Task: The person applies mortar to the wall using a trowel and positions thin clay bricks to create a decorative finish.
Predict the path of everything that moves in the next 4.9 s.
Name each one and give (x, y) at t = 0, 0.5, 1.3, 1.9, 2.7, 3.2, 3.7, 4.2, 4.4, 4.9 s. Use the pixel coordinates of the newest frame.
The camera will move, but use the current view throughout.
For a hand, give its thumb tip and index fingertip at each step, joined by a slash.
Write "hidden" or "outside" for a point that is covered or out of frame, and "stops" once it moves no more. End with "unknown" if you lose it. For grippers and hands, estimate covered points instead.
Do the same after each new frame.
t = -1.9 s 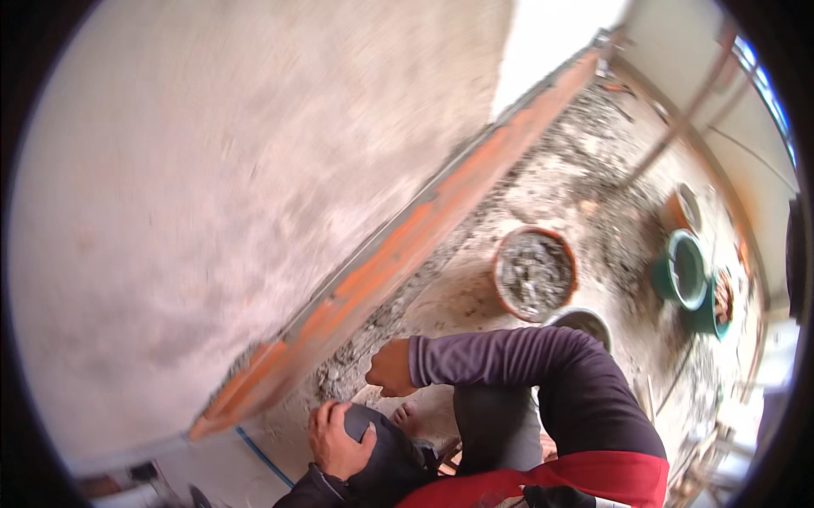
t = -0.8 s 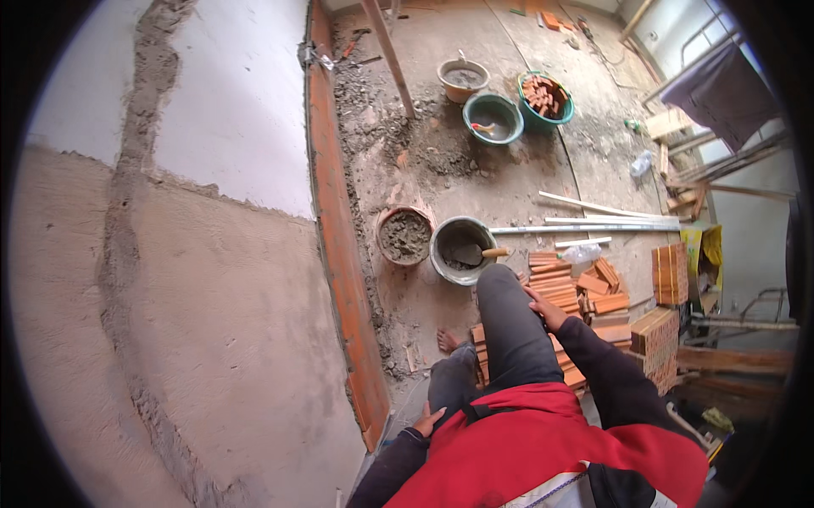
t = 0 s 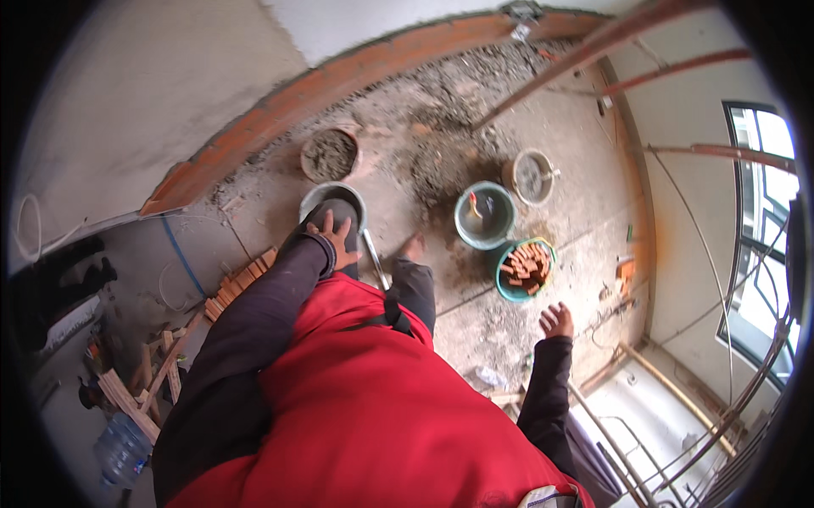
hammer with orange and black handle: (548, 55) (548, 55) (548, 55) (548, 55) (557, 55) (590, 88) (627, 173) (615, 176) (587, 148) hidden
left hand: (359, 259)/(346, 218) (405, 266)/(392, 239) (617, 101)/(614, 75) (584, 88)/(578, 92) (614, 113)/(600, 103) (597, 99)/(584, 104) (598, 130)/(583, 129) (602, 242)/(587, 239) (592, 251)/(578, 248) (565, 258)/(553, 254)
right hand: (564, 308)/(558, 303) (488, 348)/(484, 346) (558, 217)/(562, 215) (584, 245)/(580, 247) (561, 69)/(560, 60) (590, 106)/(589, 102) (637, 173)/(638, 174) (631, 163)/(633, 168) (618, 142)/(616, 141) (526, 133)/(528, 132)

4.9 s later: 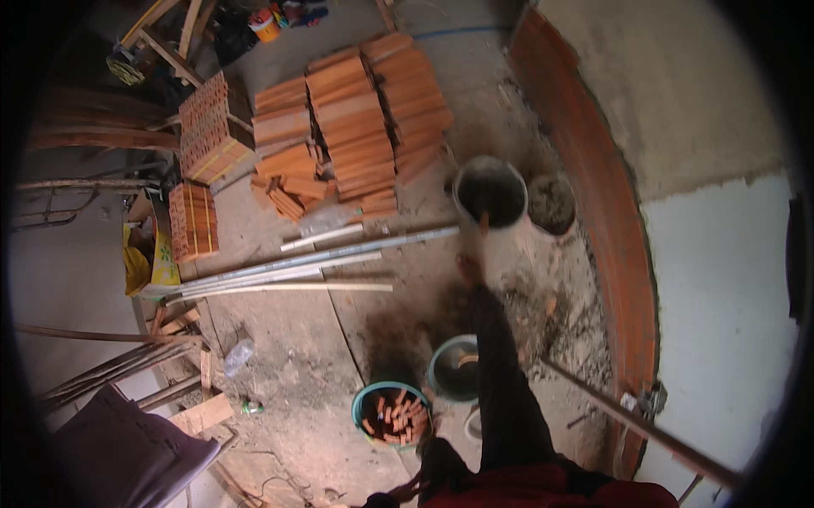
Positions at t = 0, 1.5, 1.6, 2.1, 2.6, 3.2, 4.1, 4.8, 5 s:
hammer with orange and black handle: hidden outside outside outside (570, 3) (564, 49) (545, 13) stops
left hand: (425, 471)/(422, 455) (472, 53)/(483, 70) (476, 47)/(483, 63) (546, 53)/(546, 68) (541, 64)/(536, 72) (547, 38)/(542, 45) (578, 72)/(558, 39) stops
right hand: (555, 416)/(551, 417) (579, 46)/(543, 50) (574, 32)/(571, 33) (585, 41)/(578, 32) (596, 54)/(595, 54) (580, 74)/(581, 68) (522, 49)/(528, 45) stops

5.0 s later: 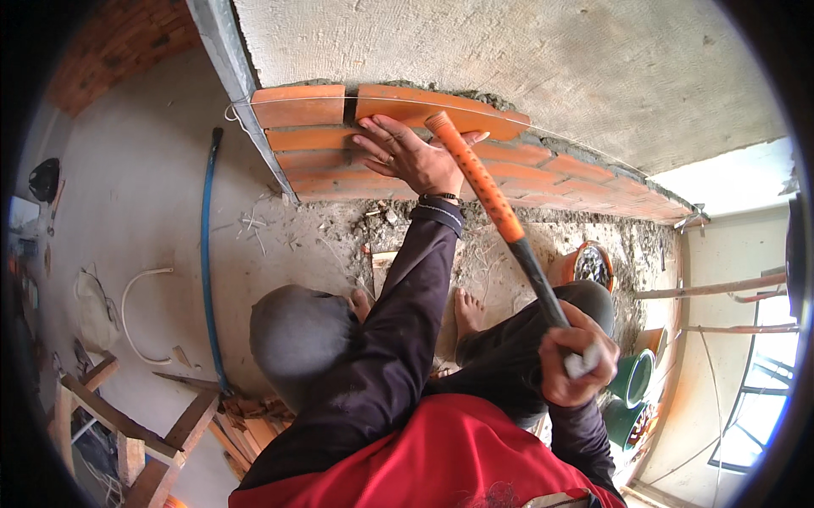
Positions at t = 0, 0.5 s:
hammer with orange and black handle: (510, 231) (533, 198)
right hand: (547, 342)/(556, 339) (563, 314)/(582, 306)

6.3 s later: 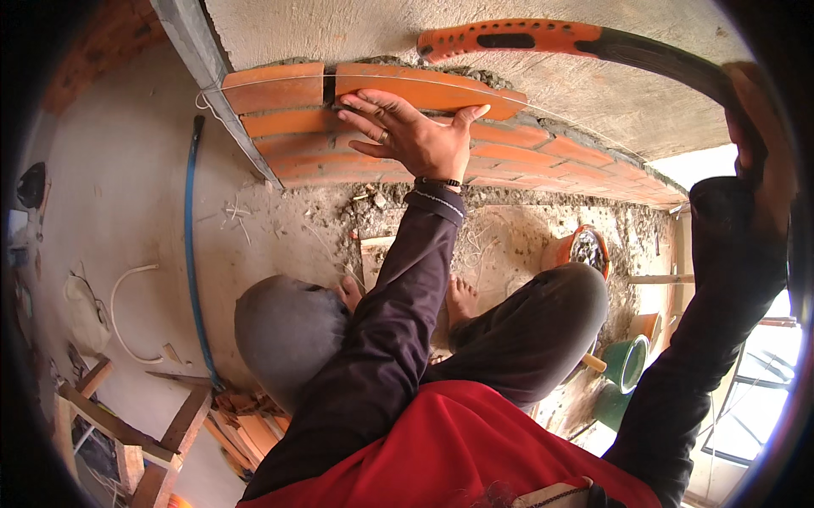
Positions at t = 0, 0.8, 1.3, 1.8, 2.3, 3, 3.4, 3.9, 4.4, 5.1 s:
hammer with orange and black handle: hidden (556, 189) (556, 193) (537, 172) (549, 191) (512, 236) (513, 236) (494, 219) (586, 225) (581, 218)
left hand: (478, 107)/(358, 91) (440, 120)/(351, 115) (402, 133)/(365, 103) (398, 133)/(368, 100) (452, 120)/(358, 98) unknown

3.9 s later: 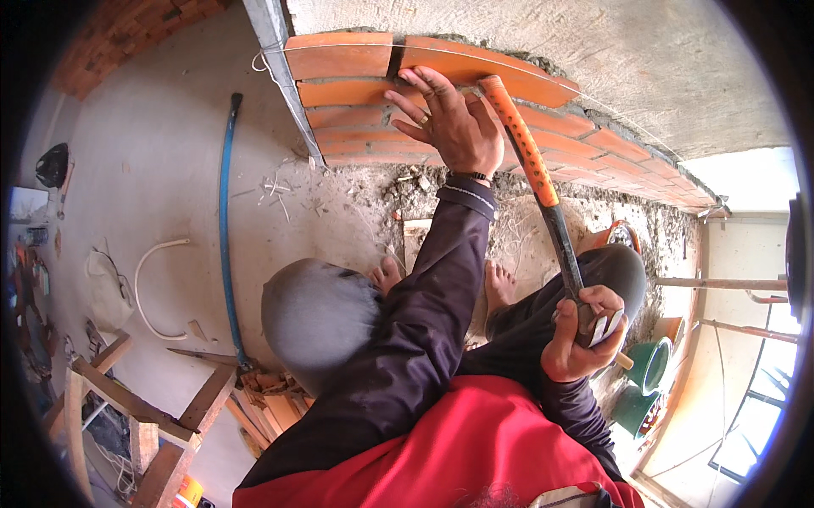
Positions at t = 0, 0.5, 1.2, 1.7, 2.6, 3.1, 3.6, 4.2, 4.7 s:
hammer with orange and black handle: (547, 198) (664, 214) (652, 206) (629, 194) (642, 193) (625, 190) (667, 228) (623, 257) (509, 258)
left hand: (475, 91)/(412, 65) (509, 87)/(400, 66) (501, 87)/(396, 65) (508, 90)/(402, 68) (508, 87)/(401, 66) (506, 86)/(398, 67) (502, 89)/(402, 68) (513, 98)/(437, 69) (557, 151)/(535, 116)
right hand: (567, 304)/(601, 295) (661, 312)/(651, 294) (652, 294)/(644, 278) (640, 291)/(629, 275) (644, 284)/(631, 263) (637, 289)/(625, 268) (683, 309)/(681, 295) (663, 281)/(661, 277) (563, 279)/(561, 277)

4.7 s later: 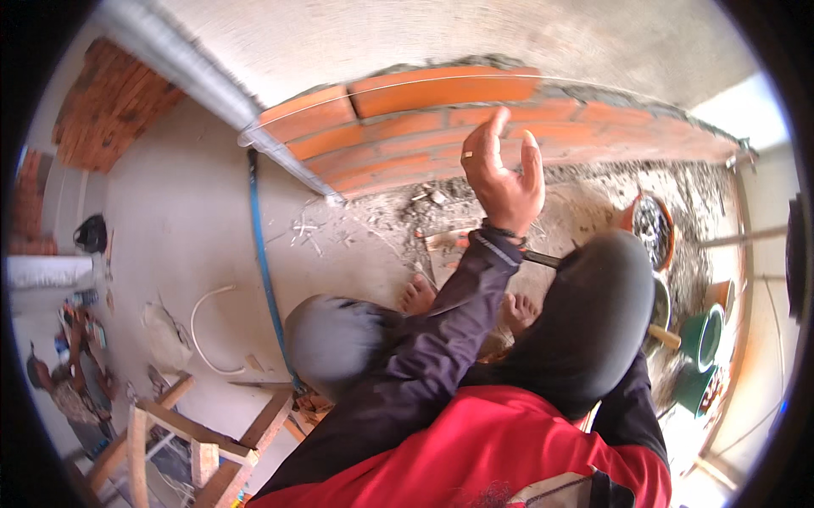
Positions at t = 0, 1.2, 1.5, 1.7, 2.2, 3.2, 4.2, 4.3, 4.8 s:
hammer with orange and black handle: (530, 255) (495, 248) (486, 247) stops
steel trowel with wooden handle: (658, 334) (659, 335) (638, 206) (479, 160) (432, 152) (534, 137) (659, 210) (633, 190) (511, 137)
left hand: (531, 145)/(499, 116) (513, 219)/(508, 216) (539, 308)/(514, 250) (532, 338)/(516, 286) (527, 365)/(521, 300) (533, 370)/(544, 312) (510, 314)/(494, 254) (479, 251)/(464, 201) (417, 159)/(413, 100)
right hand: (595, 263)/(594, 262) (672, 343)/(678, 347) (663, 252)/(664, 236) (537, 179)/(536, 166) (476, 167)/(477, 159) (567, 158)/(570, 153) (657, 251)/(652, 254) (634, 240)/(634, 237) (522, 187)/(526, 176)

